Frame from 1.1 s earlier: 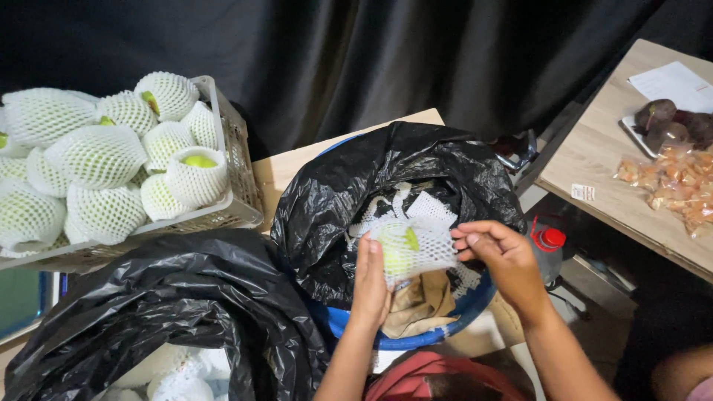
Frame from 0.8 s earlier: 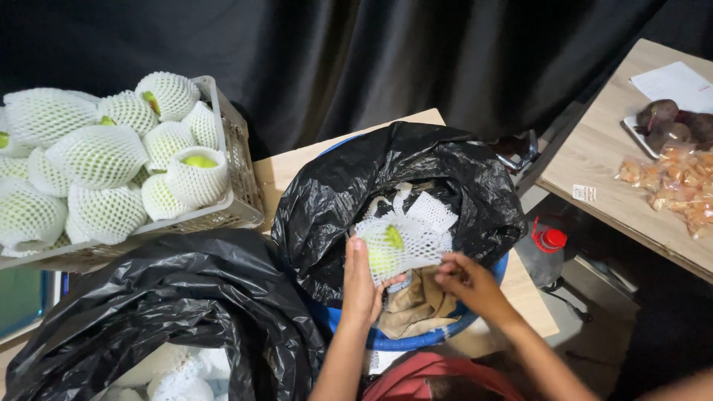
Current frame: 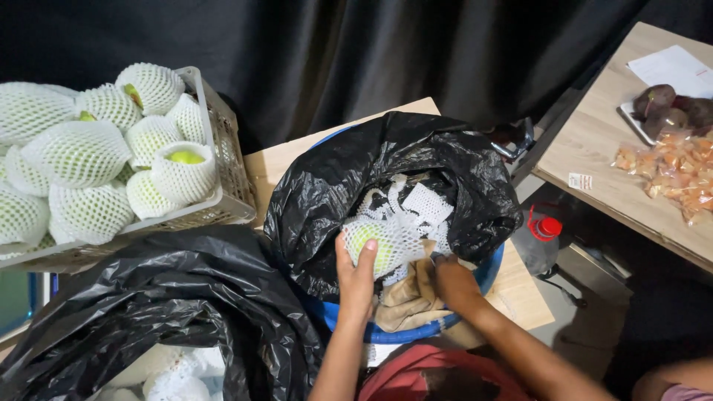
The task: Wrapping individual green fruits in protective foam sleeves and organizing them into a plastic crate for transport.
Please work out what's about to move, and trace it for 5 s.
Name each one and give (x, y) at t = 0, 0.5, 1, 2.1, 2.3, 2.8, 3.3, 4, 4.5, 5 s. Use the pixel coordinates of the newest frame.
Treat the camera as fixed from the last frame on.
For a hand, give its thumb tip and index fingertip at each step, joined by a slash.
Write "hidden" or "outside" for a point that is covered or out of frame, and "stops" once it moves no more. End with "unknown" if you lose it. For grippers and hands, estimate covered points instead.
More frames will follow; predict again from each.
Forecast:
green fruit in white foam sleeve: (373, 245) (346, 241) (357, 233) (340, 200) (353, 199) (360, 208) (360, 206) (370, 215) (369, 215) (374, 220)
black-handled scissors: hidden hidden (440, 228) (421, 288) (418, 287) (412, 261) (416, 262) (417, 258) (414, 250) (414, 244)
tan cloth: (410, 299) (418, 284) (399, 287) stops
left hand: (369, 240)/(349, 226) (333, 241)/(322, 230) (363, 237)/(331, 216) (351, 195)/(323, 187) (371, 203)/(336, 187) (382, 213)/(346, 192) (381, 211)/(346, 190) (393, 226)/(358, 197) (392, 225)/(357, 198) (394, 234)/(363, 202)
right hand: (441, 274)/(440, 265) (441, 278)/(439, 273) (436, 260)/(439, 254) (445, 339)/(417, 313) (432, 331)/(406, 292) (421, 303)/(404, 283) (414, 288)/(425, 300) (413, 287)/(405, 275) (408, 275)/(416, 286) (411, 270)/(407, 276)

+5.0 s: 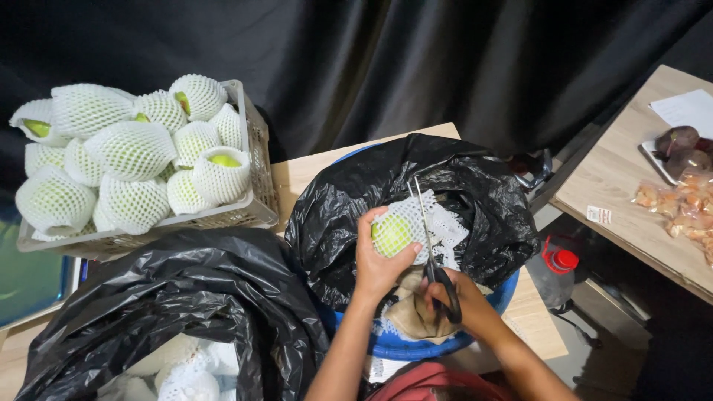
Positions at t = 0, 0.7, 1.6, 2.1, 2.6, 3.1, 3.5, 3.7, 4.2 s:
green fruit in white foam sleeve: (396, 232) (386, 233) (384, 230) (382, 230) (382, 234) (212, 169) (12, 151) (48, 161) (64, 172)
black-handled scissors: (431, 260) (440, 254) (421, 279) (423, 277) (431, 264) (442, 257) stops
left hand: (415, 247)/(386, 213) (401, 245)/(374, 214) (404, 242)/(371, 212) (401, 242)/(371, 213) (396, 243)/(369, 215) (212, 173)/(184, 165) outside (58, 146)/(17, 167) (80, 163)/(18, 181)
right hand: (427, 284)/(423, 290) (434, 276)/(430, 288) (410, 297)/(423, 306) (414, 299)/(417, 307) (422, 278)/(430, 298) (451, 272)/(464, 274) (471, 260)/(468, 261) (478, 280)/(470, 265) (475, 259)/(471, 259)

